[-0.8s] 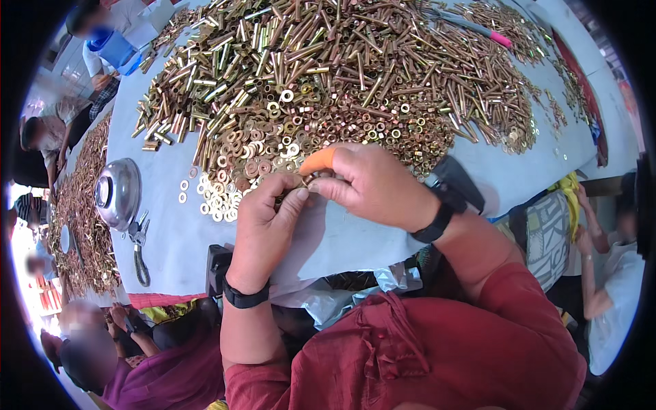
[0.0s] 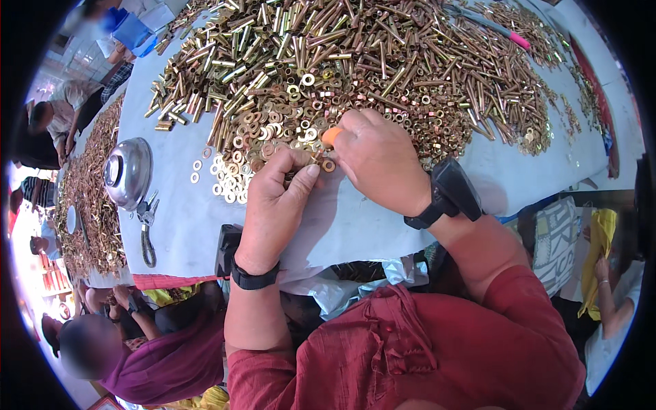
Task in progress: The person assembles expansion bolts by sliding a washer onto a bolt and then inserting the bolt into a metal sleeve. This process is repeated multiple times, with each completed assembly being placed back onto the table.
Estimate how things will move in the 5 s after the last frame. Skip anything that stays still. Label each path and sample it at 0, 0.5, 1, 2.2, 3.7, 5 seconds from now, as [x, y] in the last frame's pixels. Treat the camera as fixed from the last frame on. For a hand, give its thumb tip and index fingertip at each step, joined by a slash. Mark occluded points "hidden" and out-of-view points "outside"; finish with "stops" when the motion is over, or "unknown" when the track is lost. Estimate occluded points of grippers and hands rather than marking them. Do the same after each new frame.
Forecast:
left hand: [313, 172]/[313, 174] [317, 175]/[314, 171] [318, 182]/[311, 182] [312, 169]/[308, 172] [327, 176]/[321, 156] [325, 179]/[327, 172]
right hand: [340, 156]/[339, 141] [333, 150]/[320, 146] [338, 167]/[327, 154] [336, 143]/[326, 158] [343, 143]/[335, 121] [334, 160]/[332, 147]

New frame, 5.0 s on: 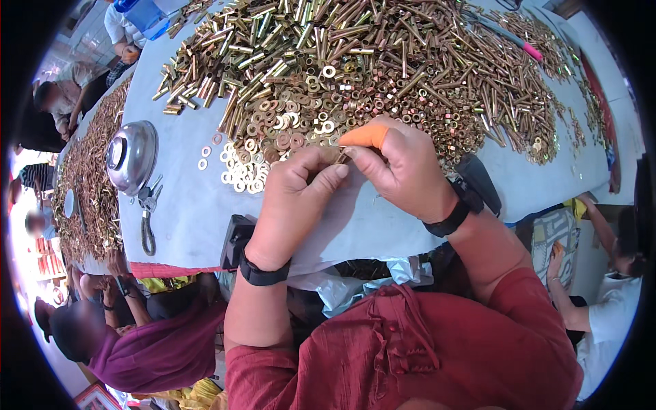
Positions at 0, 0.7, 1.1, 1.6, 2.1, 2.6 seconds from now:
small brass hex nut: hidden hidden [370, 153] [358, 161] stops
left hand: [341, 172]/[343, 166] [334, 161]/[331, 160] [335, 159]/[335, 158] [347, 173]/[342, 171] stops
right hand: [353, 153]/[352, 141] [388, 146]/[385, 136] [387, 163]/[382, 150] [367, 161]/[360, 148] [360, 151]/[362, 146] [360, 163]/[361, 152]

